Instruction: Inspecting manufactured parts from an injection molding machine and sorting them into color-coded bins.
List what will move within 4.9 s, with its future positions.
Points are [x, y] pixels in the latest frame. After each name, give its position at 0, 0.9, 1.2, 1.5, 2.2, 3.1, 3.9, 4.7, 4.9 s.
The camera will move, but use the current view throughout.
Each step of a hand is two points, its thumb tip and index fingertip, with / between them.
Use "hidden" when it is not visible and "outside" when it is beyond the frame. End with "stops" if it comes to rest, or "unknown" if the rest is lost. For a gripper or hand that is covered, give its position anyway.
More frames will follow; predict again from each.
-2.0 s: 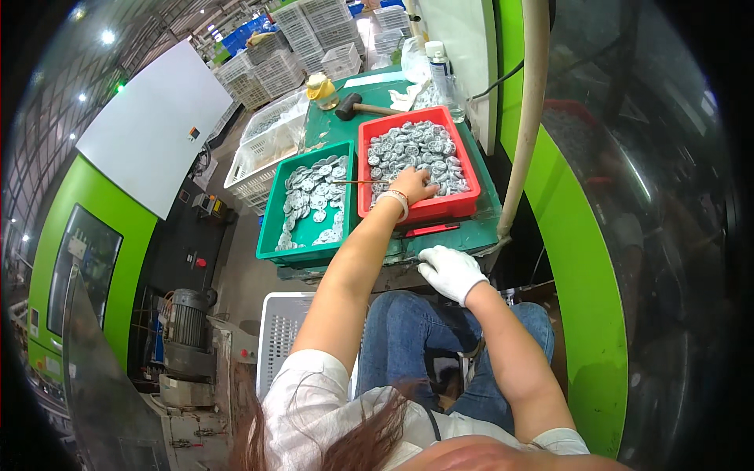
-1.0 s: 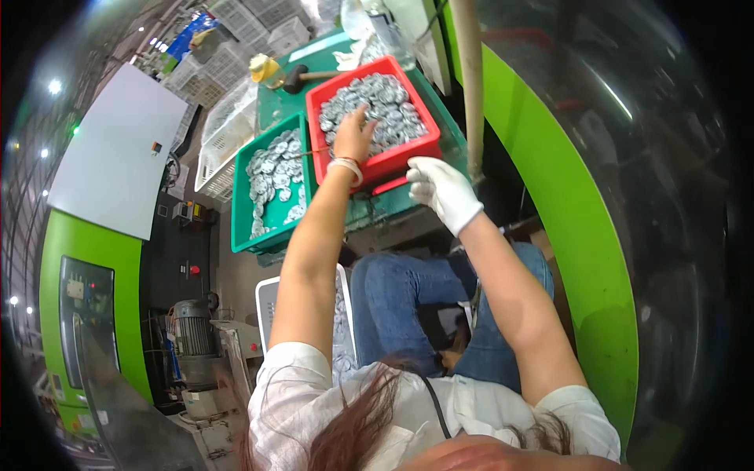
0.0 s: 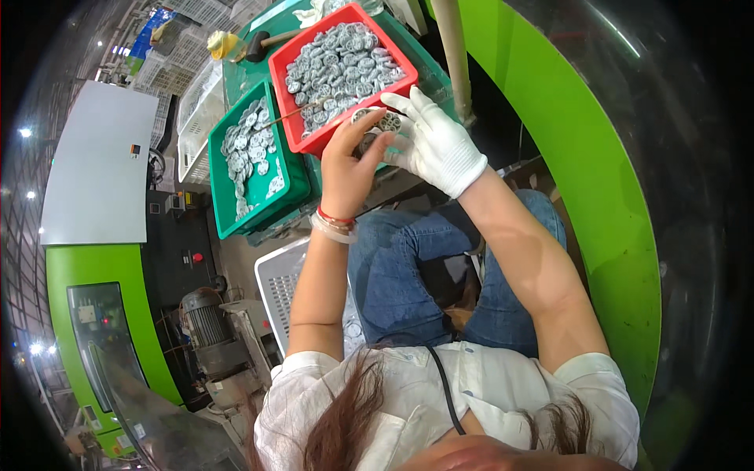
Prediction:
handful of gray plastic discs: [377, 121] [391, 169] [384, 167] [390, 173] [397, 173] [417, 136] [421, 133] [394, 179] [388, 188]
left hand: [387, 138]/[380, 114] [365, 126]/[367, 111] [312, 123]/[332, 110] [361, 123]/[358, 114] [374, 130]/[373, 120] [372, 80]/[368, 67] [353, 77]/[350, 71] [375, 159]/[393, 149] [377, 160]/[391, 158]
right hand: [420, 94]/[385, 100] [397, 129]/[382, 144] [392, 134]/[373, 148] [386, 138]/[375, 153] [387, 141]/[373, 144] [413, 107]/[407, 111] [418, 106]/[412, 107] [372, 190]/[373, 180] [383, 164]/[387, 159]

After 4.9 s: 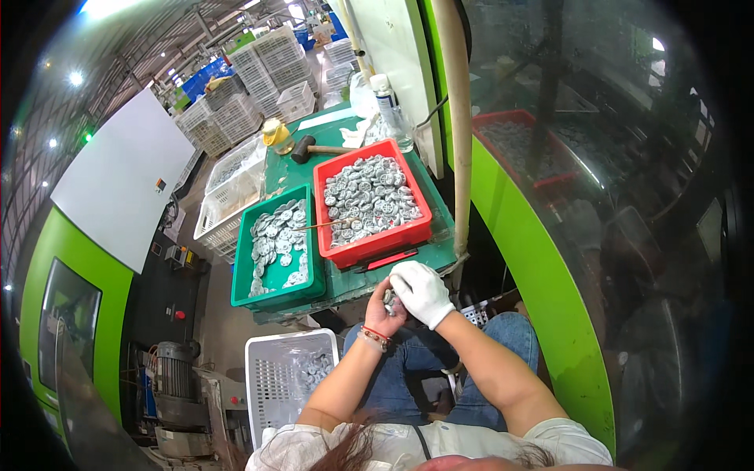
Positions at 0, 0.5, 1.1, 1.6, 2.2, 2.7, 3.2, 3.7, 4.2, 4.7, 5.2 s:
handful of gray plastic discs: [391, 303] [393, 287] [381, 303] [380, 299] [403, 316] hidden hidden hidden hidden hidden hidden
left hand: [386, 279]/[398, 278] [379, 272]/[394, 263] [363, 277]/[397, 262] [360, 277]/[392, 260] [403, 296]/[411, 300] [452, 335]/[449, 330] [454, 374]/[453, 368] stops
right hand: [395, 281]/[398, 278] [411, 265]/[412, 260] [404, 302]/[396, 281] [409, 299]/[400, 287] [407, 293]/[409, 293] [416, 289]/[433, 299] [404, 338]/[422, 339] [400, 340]/[418, 341] [400, 341]/[416, 341] [400, 342]/[414, 342] [471, 355]/[475, 356]

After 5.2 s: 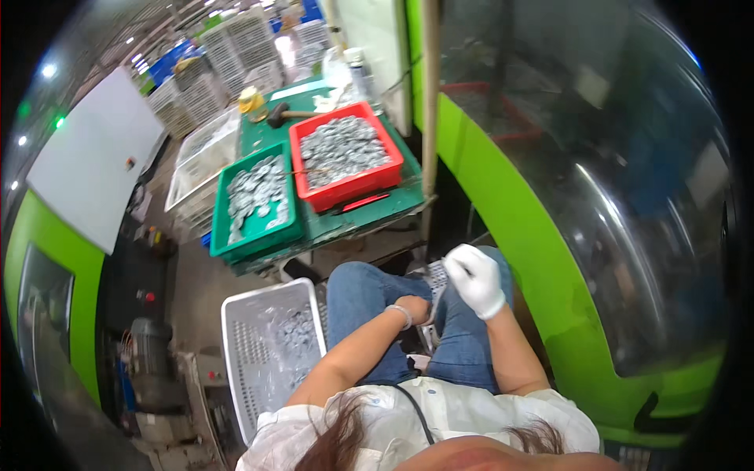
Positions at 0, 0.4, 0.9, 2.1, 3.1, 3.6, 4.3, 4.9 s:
handful of gray plastic discs: hidden hidden hidden hidden [438, 300] [445, 330] [443, 359] hidden
green sliding machine door with window: [577, 183] [577, 183] [623, 193] [526, 77] [487, 2] stops
gray plastic disc: hidden hidden hidden hidden hidden [479, 320] [482, 346] [475, 325]
left hand: [426, 316]/[424, 312] [433, 315]/[427, 311] [437, 319]/[432, 314] [442, 312]/[440, 308] [436, 311]/[441, 281] [463, 334]/[473, 298] [470, 365]/[483, 323] [462, 331]/[475, 301]
right hand: [449, 264]/[453, 266] [620, 464]/[647, 452] [684, 402]/[679, 404] [518, 106]/[531, 98] [434, 310]/[438, 299] [484, 316]/[481, 315] [487, 369]/[487, 316] [479, 341]/[479, 315]

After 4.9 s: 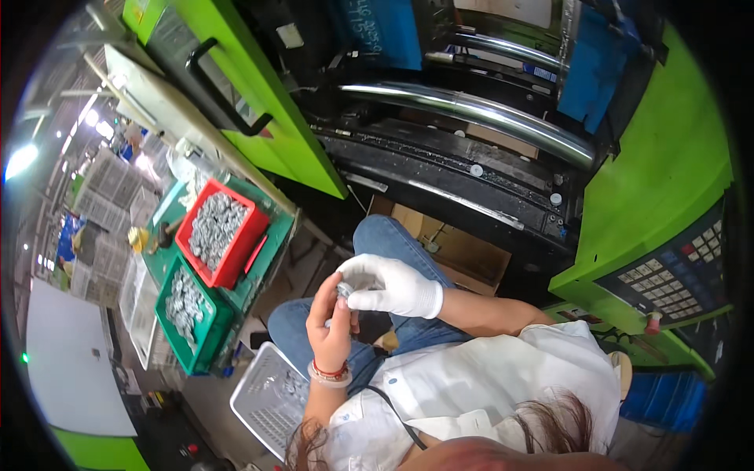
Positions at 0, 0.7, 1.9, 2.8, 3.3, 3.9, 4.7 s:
gray plastic disc: [345, 290] [360, 283] outside outside outside hidden hidden
left hand: [344, 301]/[336, 272] [365, 295]/[343, 263] [382, 244]/[375, 242] [381, 247]/[374, 244] [381, 247]/[374, 243] [380, 247]/[374, 244] [386, 223]/[389, 225]
right hand: [351, 300]/[340, 281] [371, 291]/[359, 270] outside outside outside outside [405, 28]/[401, 30]

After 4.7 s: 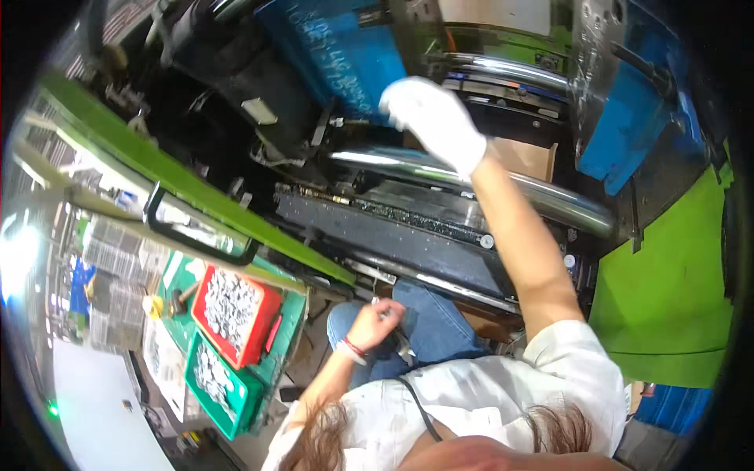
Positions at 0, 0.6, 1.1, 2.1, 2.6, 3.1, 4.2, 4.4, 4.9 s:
handful of gray plastic discs: hidden [344, 340] [340, 361] [346, 324] [348, 323] [349, 321] [352, 321] [355, 325] [357, 317]
gray plastic disc: hidden [345, 305] [340, 320] [424, 21] [421, 21] [417, 18] hidden hidden hidden
left hand: [398, 312]/[402, 311] [323, 310]/[337, 292] [331, 327]/[347, 336] [342, 303]/[353, 305] [344, 302]/[355, 303] [345, 302]/[356, 303] [350, 302]/[361, 302] [345, 300]/[363, 307] [320, 269]/[360, 260]
right hand: [395, 106]/[389, 105] [347, 309]/[339, 297] [348, 338]/[334, 307] [420, 27]/[426, 14] [422, 27]/[423, 13] [418, 24]/[421, 13] [428, 34]/[424, 16] [394, 77]/[381, 74] [352, 297]/[356, 293]

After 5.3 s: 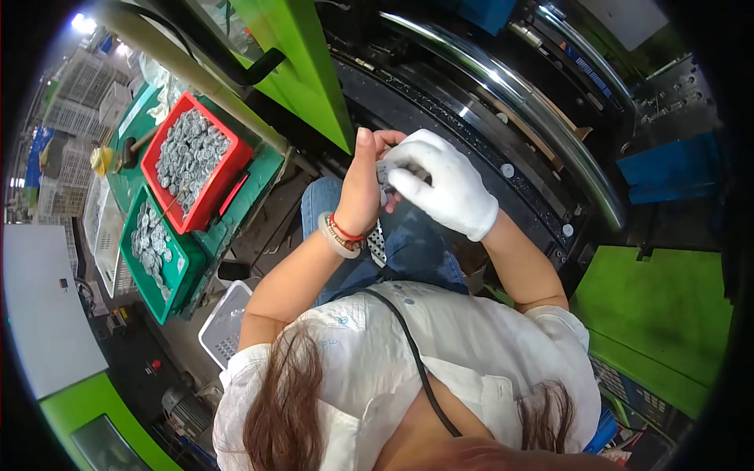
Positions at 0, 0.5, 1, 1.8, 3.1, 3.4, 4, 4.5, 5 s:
handful of gray plastic discs: [385, 183] hidden hidden [310, 206] [315, 202] [314, 203] [313, 205] [318, 204] [289, 375]
gray plastic disc: hidden [410, 167] [419, 171] outside outside outside outside hidden hidden
left hand: [360, 126]/[407, 146] [401, 178]/[417, 154] [414, 181]/[421, 179] [314, 178]/[319, 184] [318, 178]/[322, 185] [316, 178]/[321, 186] [316, 180]/[322, 186] [323, 178]/[330, 183] outside/[324, 428]
right hand: [399, 175]/[396, 167] [421, 183]/[418, 141] [426, 186]/[418, 150] outside outside outside outside outside [569, 14]/outside

